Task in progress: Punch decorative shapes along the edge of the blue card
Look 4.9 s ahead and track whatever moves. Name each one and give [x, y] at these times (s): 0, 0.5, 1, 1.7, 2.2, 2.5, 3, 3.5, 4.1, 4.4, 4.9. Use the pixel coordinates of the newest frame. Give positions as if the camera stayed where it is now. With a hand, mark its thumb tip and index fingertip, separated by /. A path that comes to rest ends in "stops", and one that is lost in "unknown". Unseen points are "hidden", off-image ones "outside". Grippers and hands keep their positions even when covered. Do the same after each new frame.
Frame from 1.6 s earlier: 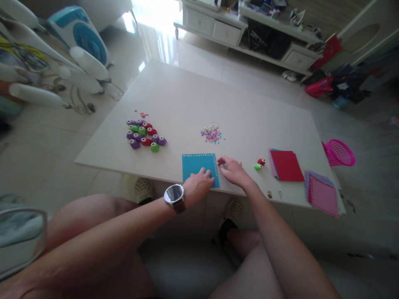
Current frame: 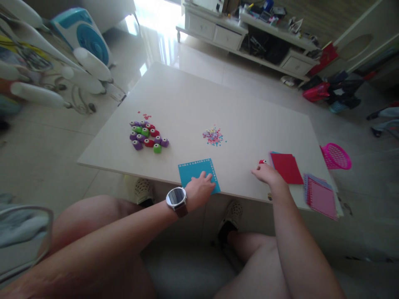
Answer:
blue card: [199, 176] [205, 172] [204, 173] [204, 173] [204, 173] [204, 173] [204, 173] [202, 172] [196, 167] [196, 167] [199, 169]
purple craft punch: [158, 140] [158, 140] hidden hidden hidden [193, 143] [213, 164] [201, 161] [222, 162] [224, 168] [225, 174]
left hand: [208, 192]/[210, 191] [206, 179]/[208, 173] [184, 156]/[178, 146] [177, 146]/[168, 141] unknown
right hand: [252, 171]/[254, 174] [239, 167]/[241, 168] [237, 168]/[239, 169] [235, 169]/[235, 170] [233, 169]/[233, 169] [227, 168]/[227, 169] [210, 172]/[207, 162] [208, 171]/[199, 160] [222, 166]/[218, 163] [224, 170]/[221, 169] [224, 174]/[223, 173]

